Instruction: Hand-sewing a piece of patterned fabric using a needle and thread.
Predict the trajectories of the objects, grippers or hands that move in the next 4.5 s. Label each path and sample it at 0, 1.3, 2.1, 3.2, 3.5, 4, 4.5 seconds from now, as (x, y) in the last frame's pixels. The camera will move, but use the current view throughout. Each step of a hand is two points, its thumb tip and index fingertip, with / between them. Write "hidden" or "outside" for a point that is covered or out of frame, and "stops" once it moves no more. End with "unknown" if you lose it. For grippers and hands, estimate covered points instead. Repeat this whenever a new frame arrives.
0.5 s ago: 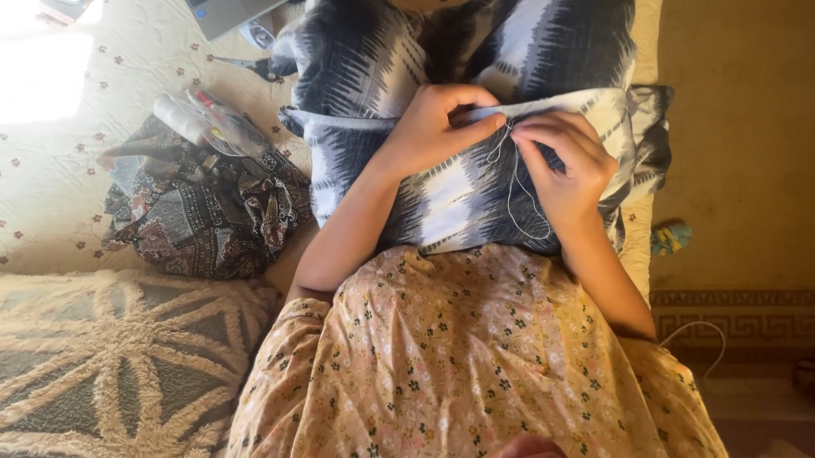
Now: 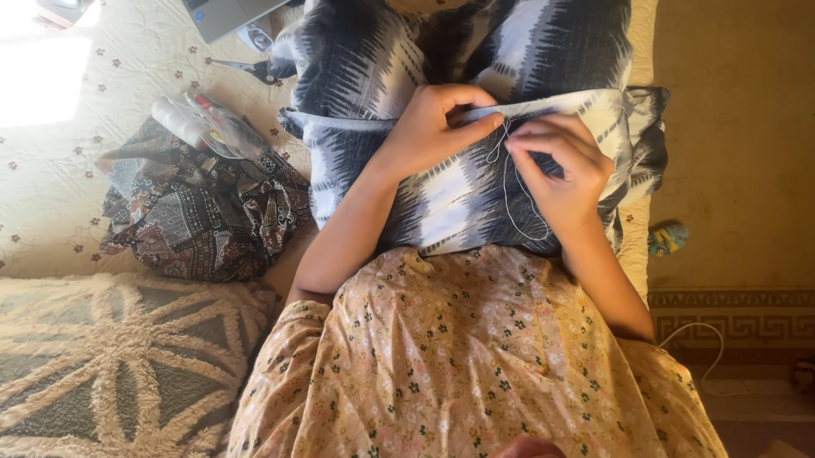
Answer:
sewing needle with white thread: (507, 137) (509, 124) stops
right hand: (505, 141)/(509, 145) (514, 122)/(513, 114) (513, 120)/(511, 114) (521, 108)/(516, 110) (514, 116)/(514, 116) (512, 117)/(519, 110) (508, 113)/(511, 108)

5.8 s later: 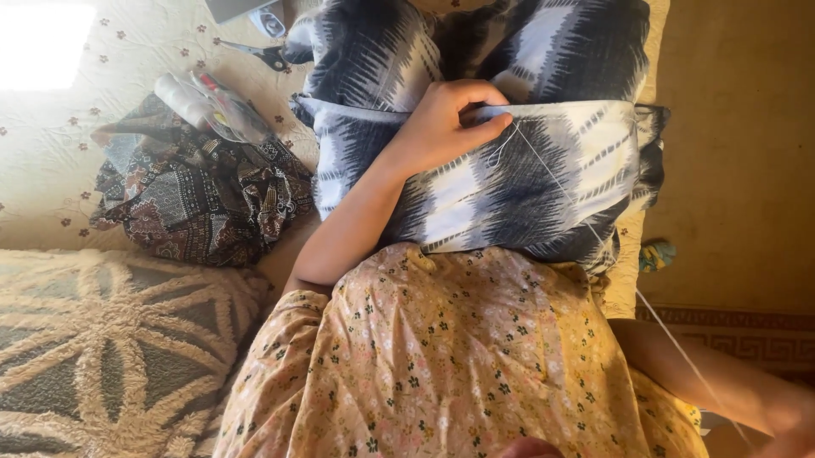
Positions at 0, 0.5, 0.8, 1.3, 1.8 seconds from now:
sewing needle with white thread: hidden (514, 152) (500, 180) (481, 264) (526, 128)

